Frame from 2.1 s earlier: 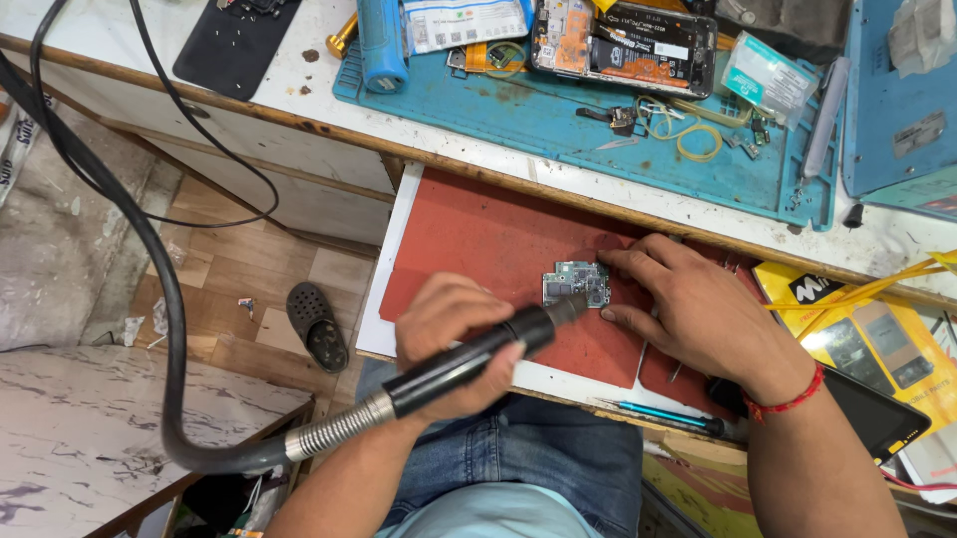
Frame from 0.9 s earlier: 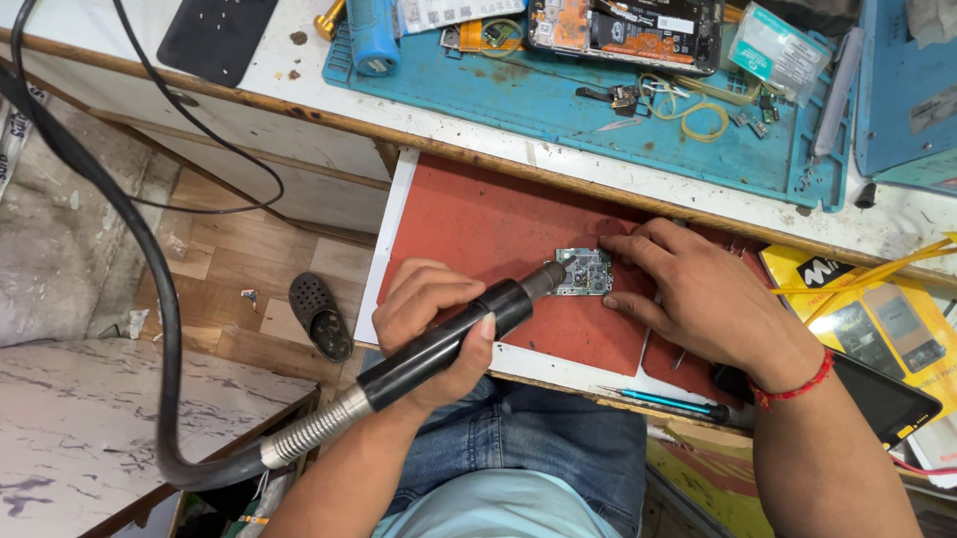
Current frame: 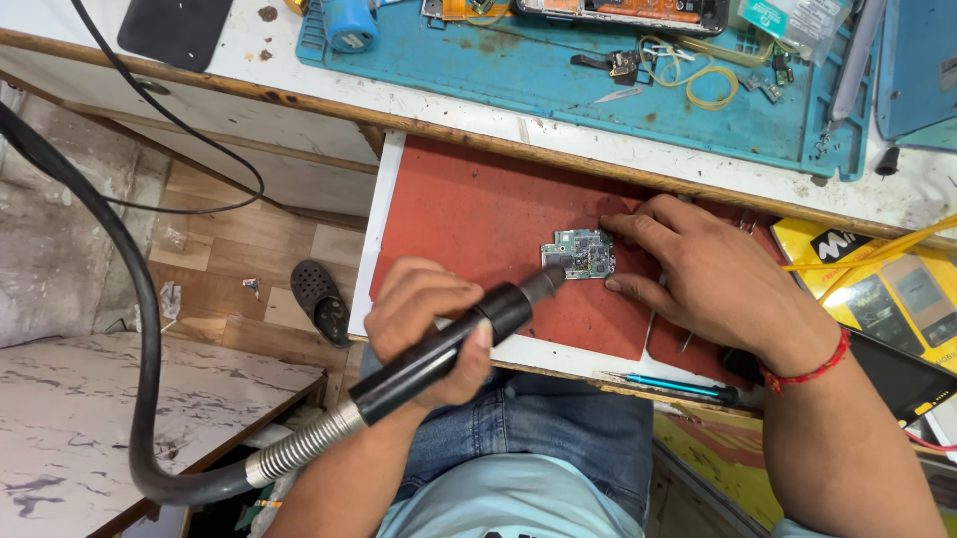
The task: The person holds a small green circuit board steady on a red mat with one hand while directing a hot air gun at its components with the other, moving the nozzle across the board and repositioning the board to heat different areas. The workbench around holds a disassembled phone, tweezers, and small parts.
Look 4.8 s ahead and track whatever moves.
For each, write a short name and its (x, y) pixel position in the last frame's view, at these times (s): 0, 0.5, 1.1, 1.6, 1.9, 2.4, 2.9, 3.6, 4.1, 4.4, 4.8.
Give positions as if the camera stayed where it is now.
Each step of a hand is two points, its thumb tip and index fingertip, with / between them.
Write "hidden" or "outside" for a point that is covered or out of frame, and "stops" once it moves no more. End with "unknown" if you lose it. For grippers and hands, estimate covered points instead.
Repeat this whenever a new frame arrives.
black hot air gun: (423, 362) (425, 361) (454, 353) (436, 346) (442, 351) (428, 349) (428, 351) (450, 362) (449, 365) (457, 369) (444, 355)
left hand: (491, 322)/(472, 295) (497, 317)/(474, 289) (524, 322)/(501, 280) (513, 306)/(485, 266) (521, 322)/(498, 278) (502, 308)/(480, 271) (506, 314)/(484, 279) (517, 338)/(501, 301) (517, 334)/(497, 300) (526, 342)/(505, 302) (515, 320)/(492, 282)

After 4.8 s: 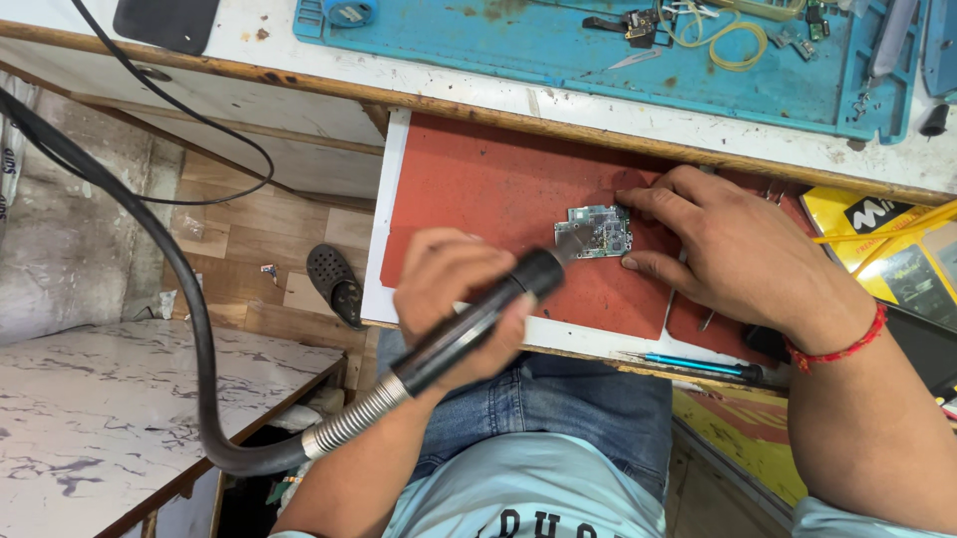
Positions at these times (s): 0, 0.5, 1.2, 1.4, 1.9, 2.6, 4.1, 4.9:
black hot air gun: (458, 338) (454, 344) (454, 343) (442, 337) (433, 334) (435, 331) (456, 325) (448, 323)
left hand: (529, 301)/(505, 263) (531, 308)/(507, 270) (523, 305)/(500, 268) (517, 295)/(490, 260) (506, 291)/(482, 258) (507, 286)/(480, 255) (522, 289)/(501, 255) (520, 280)/(493, 249)

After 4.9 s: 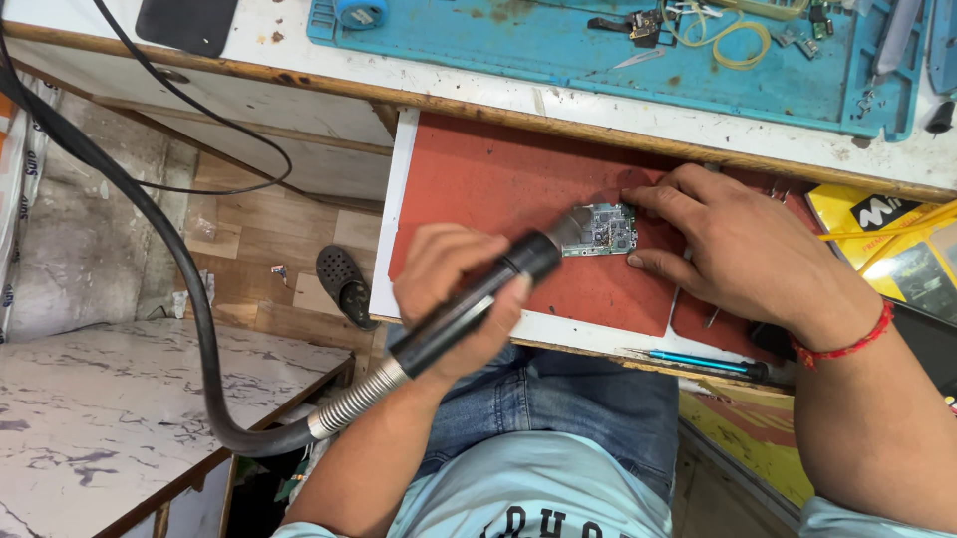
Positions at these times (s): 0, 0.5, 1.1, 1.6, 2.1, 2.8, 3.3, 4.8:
black hot air gun: (455, 320) (444, 341) (437, 336) (478, 337) (474, 340) (478, 341) (467, 331) (438, 308)
left hand: (526, 278)/(500, 247) (515, 302)/(499, 270) (507, 290)/(486, 262) (551, 311)/(526, 267) (545, 308)/(522, 267) (550, 317)/(527, 276) (539, 298)/(514, 259) (501, 268)/(485, 243)
right hand: (638, 263)/(630, 194) (642, 263)/(630, 194) (642, 263)/(632, 196) (644, 262)/(632, 193) (643, 264)/(631, 194) (642, 266)/(632, 192) (641, 264)/(629, 194) (627, 252)/(609, 183)

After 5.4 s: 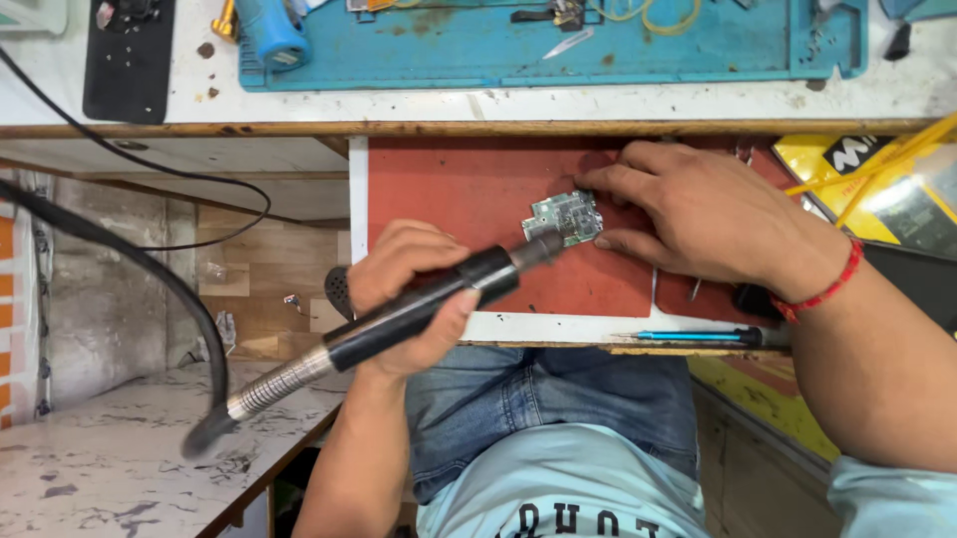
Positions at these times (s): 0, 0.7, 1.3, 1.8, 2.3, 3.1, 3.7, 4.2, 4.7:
black hot air gun: (401, 321) (402, 334) (391, 314) (393, 315) (413, 311) (422, 307) (428, 320) (445, 310) (440, 318)
left hand: (471, 284)/(453, 250) (474, 302)/(460, 270) (456, 264)/(433, 236) (463, 271)/(442, 241) (491, 278)/(467, 241) (496, 277)/(468, 232) (506, 304)/(483, 253) (523, 300)/(496, 250) (517, 303)/(494, 256)

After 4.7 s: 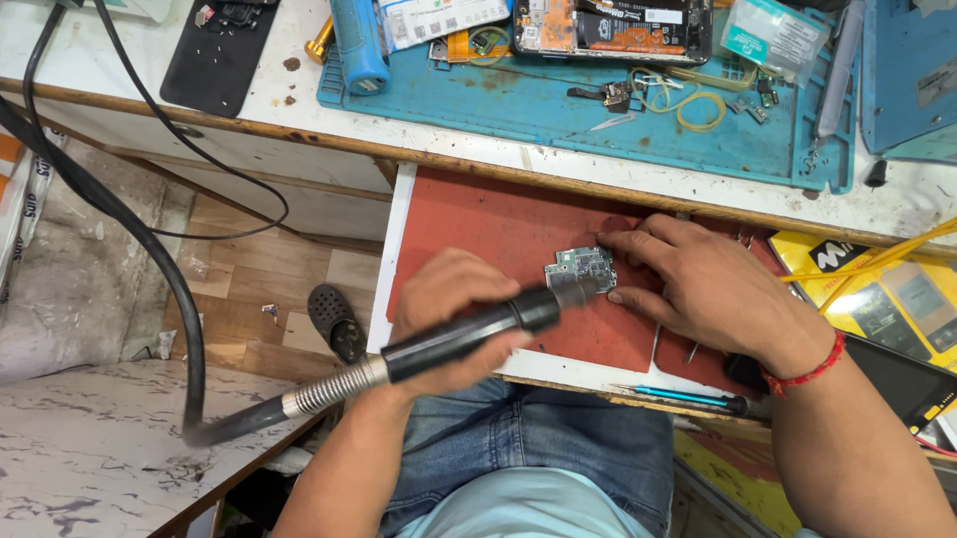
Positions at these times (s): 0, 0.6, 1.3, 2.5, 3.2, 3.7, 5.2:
black hot air gun: (450, 344) (460, 345) (449, 344) (431, 336) (430, 326) (426, 326) (444, 348)
left hand: (526, 341)/(512, 294) (531, 341)/(517, 293) (520, 337)/(506, 291) (502, 323)/(488, 286) (497, 299)/(478, 264) (498, 302)/(478, 266) (516, 335)/(502, 293)

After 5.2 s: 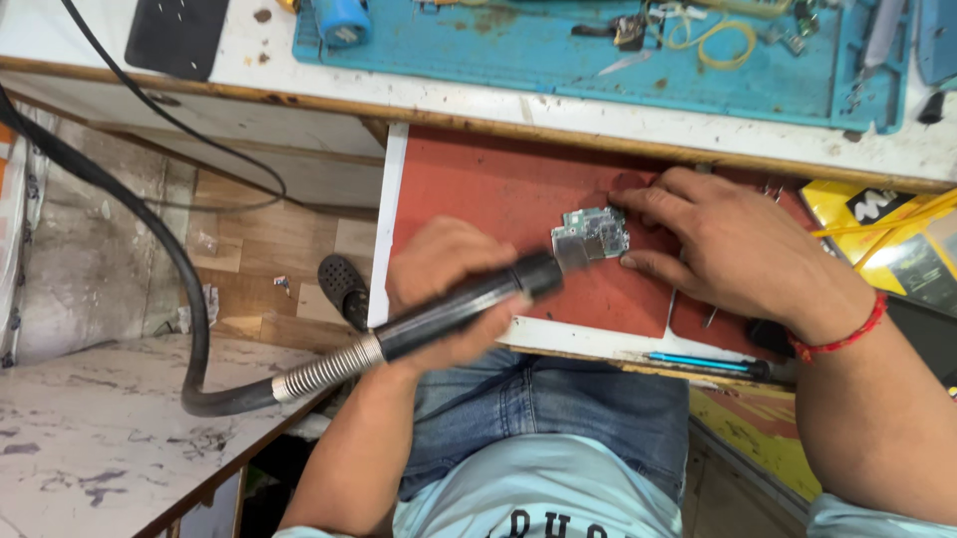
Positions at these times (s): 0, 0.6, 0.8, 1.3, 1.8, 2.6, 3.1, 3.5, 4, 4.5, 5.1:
black hot air gun: (447, 318) (439, 299) (462, 320) (454, 321) (432, 327) (423, 331) (428, 326) (438, 328) (429, 322) (439, 319) (424, 331)
left hand: (522, 303)/(507, 259) (521, 274)/(491, 232) (539, 310)/(519, 260) (530, 310)/(511, 262) (504, 301)/(487, 265) (501, 302)/(482, 272) (502, 292)/(485, 260) (511, 304)/(491, 270) (500, 289)/(480, 254) (517, 288)/(491, 247) (499, 310)/(479, 267)

